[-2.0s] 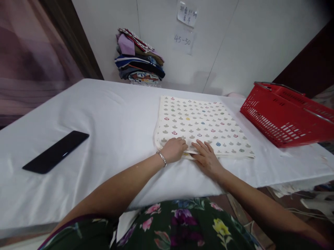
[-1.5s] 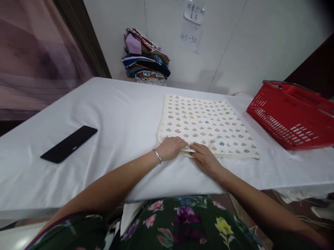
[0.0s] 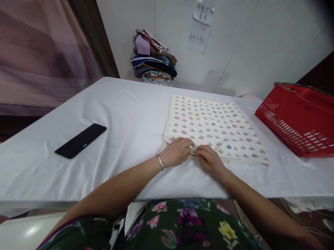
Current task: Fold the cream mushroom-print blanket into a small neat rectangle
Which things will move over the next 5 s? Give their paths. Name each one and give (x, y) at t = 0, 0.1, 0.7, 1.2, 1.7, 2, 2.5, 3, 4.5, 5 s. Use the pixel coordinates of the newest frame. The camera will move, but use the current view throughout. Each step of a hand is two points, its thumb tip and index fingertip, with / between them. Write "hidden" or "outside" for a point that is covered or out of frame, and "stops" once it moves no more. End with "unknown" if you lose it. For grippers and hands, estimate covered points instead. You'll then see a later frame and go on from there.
cream mushroom-print blanket: (211, 127) (211, 127) (211, 128) (210, 126) (210, 123) (210, 124) (208, 124) (208, 122) (206, 122) (204, 124)
right hand: (200, 155)/(194, 154) (199, 158)/(193, 155) (198, 157)/(193, 155) (209, 144)/(205, 142) (198, 136)/(195, 131) (197, 135)/(193, 129) (215, 139)/(212, 131) (217, 140)/(216, 133) (274, 166)/(269, 160) (271, 167)/(267, 160)

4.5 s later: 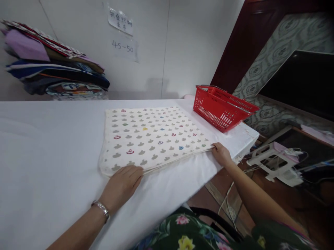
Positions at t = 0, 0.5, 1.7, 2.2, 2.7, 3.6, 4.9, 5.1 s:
cream mushroom-print blanket: (153, 134) (153, 136) (156, 141) (158, 143) (158, 143) (161, 137) (164, 136) (164, 137)
right hand: (214, 148)/(210, 145) (213, 150)/(209, 145) (189, 124)/(192, 128) (185, 121)/(187, 120) (179, 123)/(180, 120) (156, 154)/(153, 146) (122, 209)/(106, 194) (123, 209)/(107, 195)

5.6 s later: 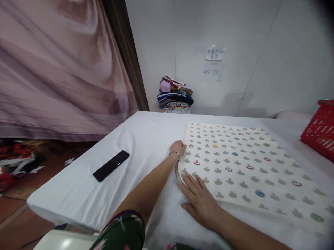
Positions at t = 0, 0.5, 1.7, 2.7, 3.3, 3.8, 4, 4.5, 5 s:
cream mushroom-print blanket: (237, 161) (238, 161) (233, 158) (227, 157) (224, 154) (226, 155) (226, 156) (236, 159) (232, 158)
left hand: (186, 145)/(183, 148) (185, 143)/(183, 146) (186, 169)/(190, 161) (182, 162)/(180, 153) (185, 162)/(180, 154) (184, 160)/(180, 155) (182, 161)/(177, 153) (184, 159)/(176, 153) (186, 159)/(185, 158)
right hand: (185, 204)/(178, 184) (184, 206)/(177, 186) (184, 201)/(183, 177) (222, 187)/(222, 168) (327, 195)/(332, 194) (328, 208)/(327, 210) (298, 195)/(296, 186) (192, 200)/(189, 174) (186, 179)/(184, 161)

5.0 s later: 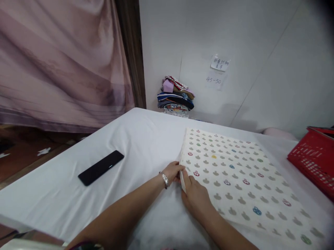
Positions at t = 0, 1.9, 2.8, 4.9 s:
cream mushroom-print blanket: (234, 174) (262, 179) (257, 175) (200, 171)
left hand: (185, 168)/(185, 167) (268, 153)/(260, 148) (240, 172)/(233, 164) (166, 165)/(165, 153)
right hand: (185, 190)/(183, 170) (316, 222)/(303, 213) (306, 225)/(304, 217) (249, 172)/(246, 162)

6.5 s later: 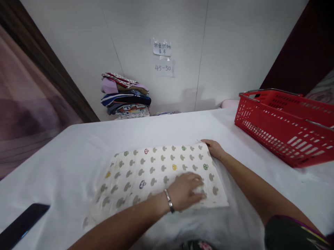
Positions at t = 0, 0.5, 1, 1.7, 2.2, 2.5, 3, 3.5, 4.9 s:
cream mushroom-print blanket: (158, 177) (161, 177) (163, 177) (161, 177) (157, 169) (158, 166) (161, 176) (169, 176) (161, 184)
left hand: (204, 195)/(203, 184) (172, 158)/(170, 148) (171, 157)/(170, 147) (170, 156)/(169, 147) (198, 160)/(197, 152) (196, 159)/(195, 149) (174, 155)/(171, 145) (157, 152)/(155, 143) (113, 228)/(120, 215)
right hand: (204, 147)/(200, 143) (207, 144)/(205, 148) (202, 161)/(203, 159) (201, 161)/(199, 156) (209, 158)/(207, 145) (209, 152)/(208, 141) (192, 161)/(195, 149) (188, 160)/(190, 148) (193, 212)/(184, 202)

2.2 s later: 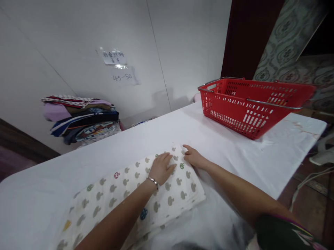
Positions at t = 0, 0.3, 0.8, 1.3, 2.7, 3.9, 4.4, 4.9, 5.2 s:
cream mushroom-print blanket: (133, 191) (132, 188) (141, 197) (150, 192) (136, 209) (144, 202) (131, 223) (142, 205) (131, 213)
left hand: (174, 164)/(173, 157) (173, 164)/(171, 154) (150, 168)/(146, 158) (129, 172)/(126, 163) outside outside outside outside outside
right hand: (185, 158)/(182, 146) (182, 154)/(179, 142) (170, 167)/(172, 153) (165, 168)/(166, 154) (175, 225)/(165, 218) (207, 209)/(194, 201) unknown

